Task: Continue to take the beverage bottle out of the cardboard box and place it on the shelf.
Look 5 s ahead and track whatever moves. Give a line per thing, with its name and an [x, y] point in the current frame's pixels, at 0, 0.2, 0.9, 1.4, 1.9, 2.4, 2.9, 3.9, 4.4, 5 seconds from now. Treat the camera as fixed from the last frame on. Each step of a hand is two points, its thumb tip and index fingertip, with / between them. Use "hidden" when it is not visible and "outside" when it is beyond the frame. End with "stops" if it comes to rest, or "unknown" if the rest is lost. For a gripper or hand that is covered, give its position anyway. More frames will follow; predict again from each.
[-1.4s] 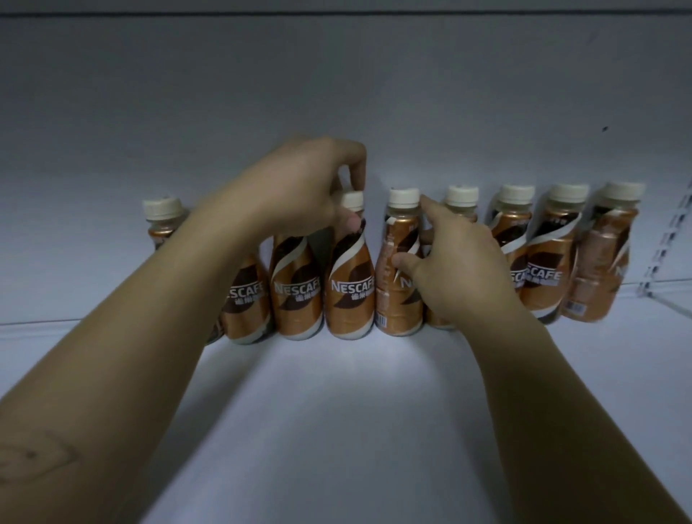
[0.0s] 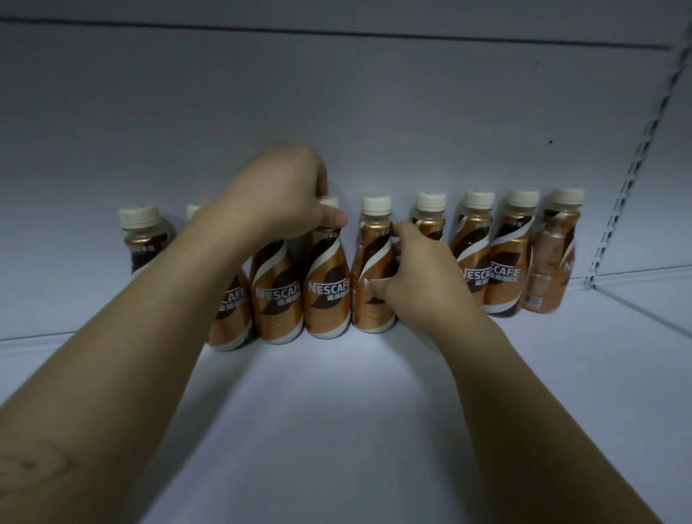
left hand: [348, 216]/[325, 198] [348, 217]/[327, 198] [394, 199]/[380, 167] [450, 218]/[442, 190] [495, 207]/[480, 164] [526, 204]/[529, 184] [542, 196]/[510, 186] [575, 206]/[577, 187] [545, 218]/[541, 189] [533, 234]/[539, 174]
right hand: [364, 281]/[382, 231] [360, 280]/[382, 228] [458, 232]/[465, 201] [474, 260]/[488, 214] [561, 233]/[554, 214] [505, 264]/[520, 239] [588, 249]/[561, 260] [530, 287]/[545, 264] [536, 290]/[551, 263] [532, 291]/[544, 264]

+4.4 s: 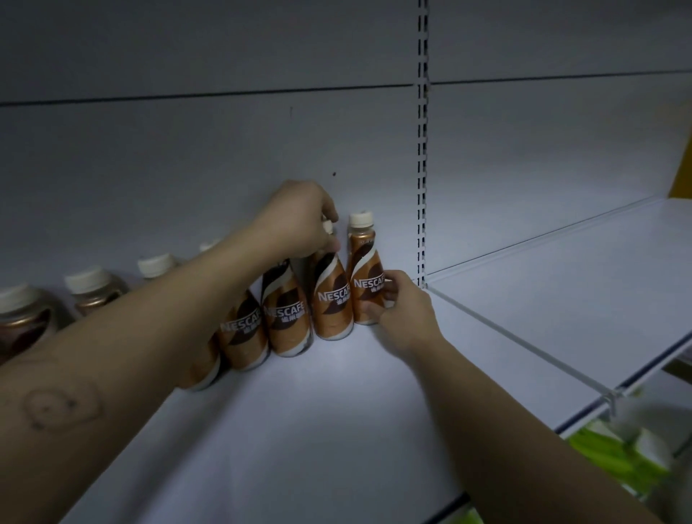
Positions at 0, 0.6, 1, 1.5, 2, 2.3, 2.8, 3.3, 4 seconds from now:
left hand: [341, 243]/[338, 215] [327, 262]/[326, 204] [217, 345]/[202, 305] [231, 290]/[212, 235] [235, 299]/[212, 230] [215, 311]/[185, 230] [99, 413]/[63, 326] [107, 426]/[120, 356] [31, 464]/[26, 369]
right hand: [363, 304]/[375, 275] [356, 307]/[366, 279] [297, 306]/[336, 250] [250, 286]/[279, 253] [266, 289]/[278, 255] [246, 302]/[274, 237] [202, 383]/[217, 284] [159, 396]/[153, 334] [106, 418]/[112, 335]

